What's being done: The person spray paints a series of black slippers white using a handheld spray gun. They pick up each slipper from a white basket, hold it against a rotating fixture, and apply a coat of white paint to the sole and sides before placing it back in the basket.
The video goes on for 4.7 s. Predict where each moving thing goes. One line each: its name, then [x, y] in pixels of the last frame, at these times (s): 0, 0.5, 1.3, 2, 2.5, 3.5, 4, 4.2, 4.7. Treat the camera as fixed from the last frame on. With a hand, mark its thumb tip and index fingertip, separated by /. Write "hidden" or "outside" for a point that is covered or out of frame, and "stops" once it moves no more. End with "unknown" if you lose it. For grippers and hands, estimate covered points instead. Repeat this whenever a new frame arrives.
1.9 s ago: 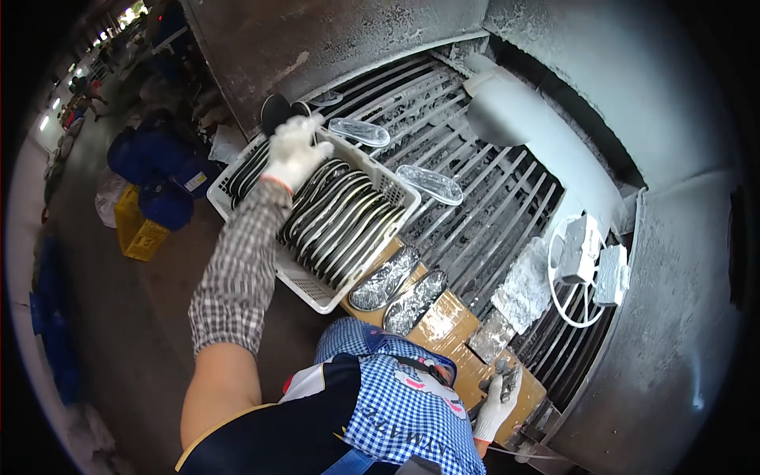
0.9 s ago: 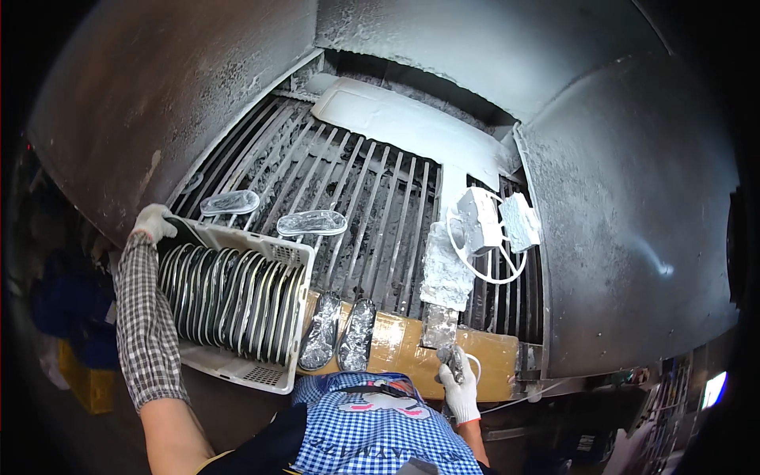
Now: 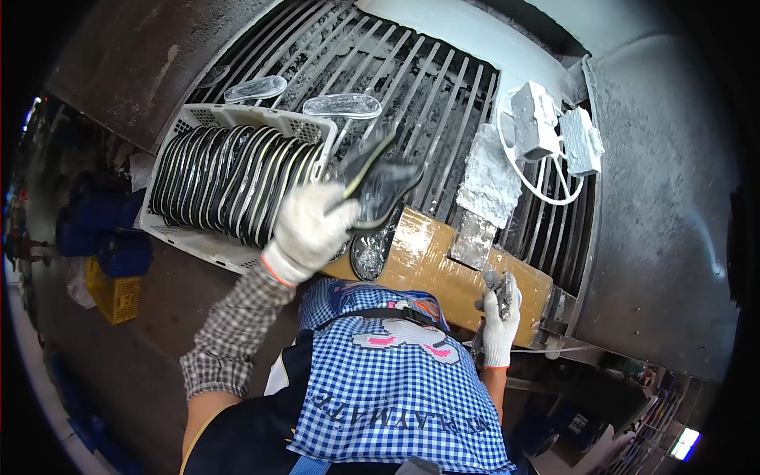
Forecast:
black slipper with film-covered top: [366, 163] [350, 224] [360, 217] [513, 246] [515, 242] [489, 226] [505, 232] [516, 233] [618, 170]
black slipper with film-covered top: [385, 190] [370, 231] [372, 231] [384, 212] stops
metal spray gun: [499, 291] [502, 301] [513, 300] [526, 286] [501, 270] [487, 258] [468, 270] [467, 282] [520, 305]
left hand: [350, 215]/[355, 203] [339, 275]/[337, 259] [334, 256]/[329, 245] [454, 231]/[462, 234] [459, 228]/[471, 232] [440, 220]/[451, 217] [457, 218]/[467, 217] [473, 221]/[483, 212] [572, 135]/[574, 121]
right hand: [490, 294]/[505, 275] [495, 303]/[507, 284] [505, 304]/[516, 284] [512, 294]/[539, 261] [486, 280]/[524, 241] [473, 270]/[505, 233] [456, 290]/[467, 242] [459, 301]/[466, 258] [512, 305]/[516, 287]

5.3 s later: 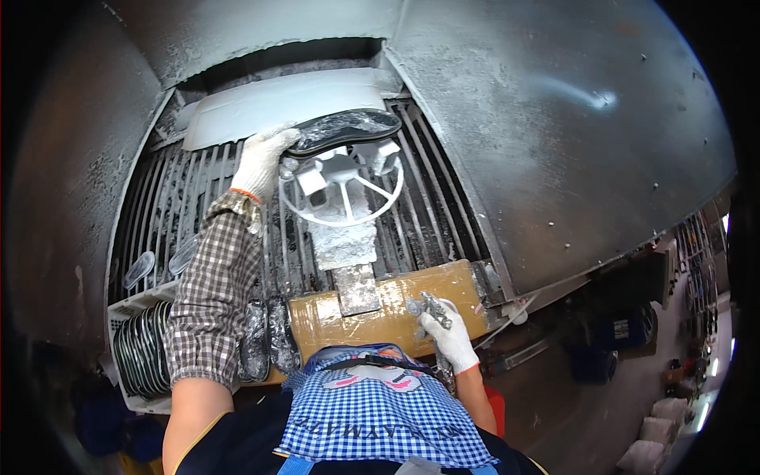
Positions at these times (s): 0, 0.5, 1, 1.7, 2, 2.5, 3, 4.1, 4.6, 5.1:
metal spray gun: [431, 310] [432, 308] [436, 271] [375, 199] [391, 192] [405, 196] [421, 186] [450, 202] [452, 206] [448, 213]
left hand: [294, 134]/[297, 127] [292, 145]/[291, 140] [270, 193]/[263, 187] [337, 228]/[350, 221] [338, 231]/[348, 219] [339, 230]/[350, 218] [324, 230]/[335, 218] [279, 218]/[292, 207] [321, 230]/[333, 220] [292, 221]/[307, 209]
right hand: [423, 316]/[423, 300] [423, 317]/[420, 302] [430, 278]/[433, 250] [373, 211]/[375, 175] [390, 199]/[393, 169] [401, 207]/[408, 174] [421, 190]/[426, 164] [450, 208]/[456, 181] [455, 212]/[459, 183] [453, 219]/[456, 188]

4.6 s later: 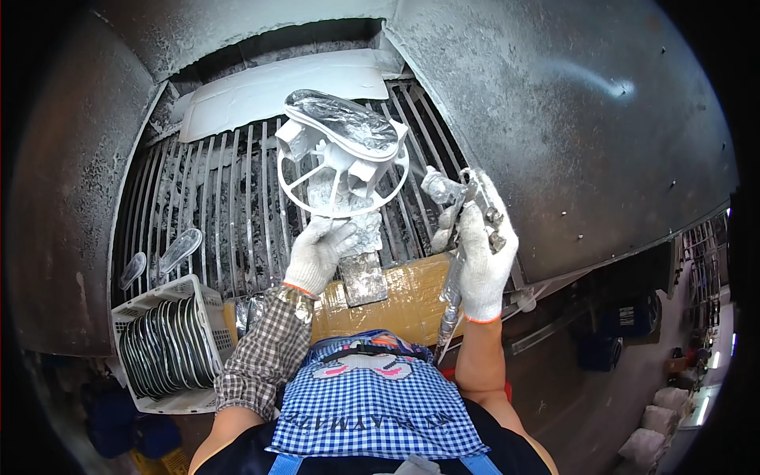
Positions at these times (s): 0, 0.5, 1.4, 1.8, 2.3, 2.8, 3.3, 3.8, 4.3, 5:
metal spray gun: [463, 199] [459, 209] [429, 184] [432, 172] [448, 162] [453, 172] [438, 179] [476, 189] [482, 205] [471, 220]
left hand: [324, 222]/[336, 210] [292, 214]/[307, 200] [252, 185]/[265, 179] [245, 167]/[257, 162] [244, 146]/[255, 144] [304, 214]/[314, 211] [319, 217]/[333, 206] [301, 216]/[315, 205] [274, 208]/[289, 199] [305, 215]/[322, 206]
right hand: [467, 207]/[471, 174] [465, 215]/[468, 180] [431, 186]/[429, 159] [436, 172]/[435, 149] [453, 161]/[454, 137] [454, 176]/[462, 149] [437, 185]/[438, 157] [485, 192]/[485, 166] [486, 215]/[488, 182] [477, 230]/[479, 193]

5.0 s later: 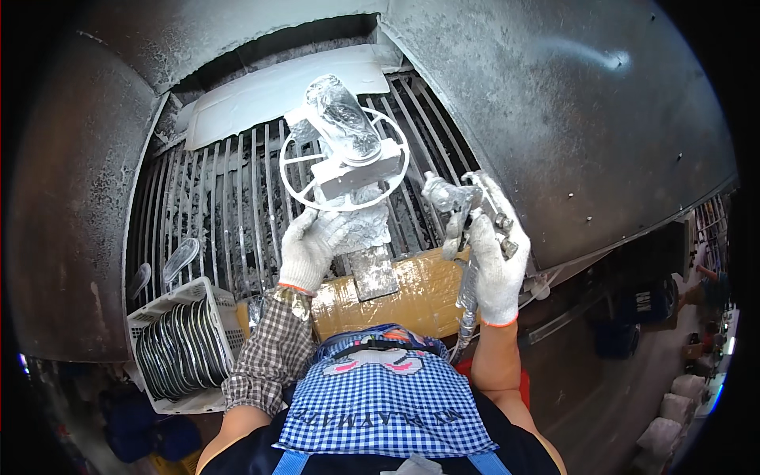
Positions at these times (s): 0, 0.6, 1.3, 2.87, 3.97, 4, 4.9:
black slipper with film-covered top: [342, 119] [342, 119] [342, 119] [342, 119] [342, 119] [342, 119] [297, 133]
metal spray gun: [469, 205] [418, 187] [404, 173] [450, 311] [539, 286] [536, 277] [481, 276]
white wheel-shaped rotating fixture: [344, 158] [347, 160] [340, 161] [347, 161] [344, 165] [344, 161] [359, 153]
left hand: [307, 212]/[324, 202] [260, 199]/[279, 192] [286, 208]/[304, 198] [331, 224]/[346, 217] [338, 204]/[351, 198] [341, 198]/[353, 191] [299, 127]/[309, 123]
right hand: [474, 215]/[475, 177] [414, 197]/[415, 164] [398, 189]/[407, 150] [459, 353]/[480, 274] [488, 351]/[552, 251] [487, 348]/[551, 247] [476, 292]/[491, 255]

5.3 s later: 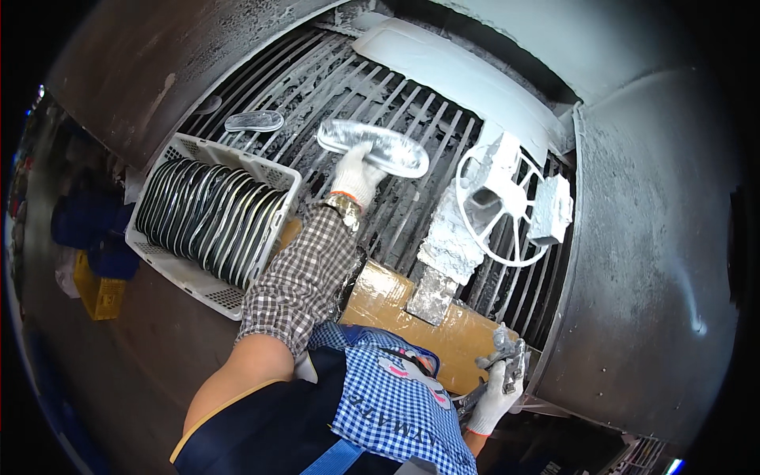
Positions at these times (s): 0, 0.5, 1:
black slipper with film-covered top: [373, 147] [337, 153] [324, 151]
left hand: [370, 145]/[365, 135] [332, 152]/[338, 152] [359, 207]/[356, 207]
right hand: [503, 360]/[511, 345] [494, 350]/[495, 339] [485, 354]/[490, 337]

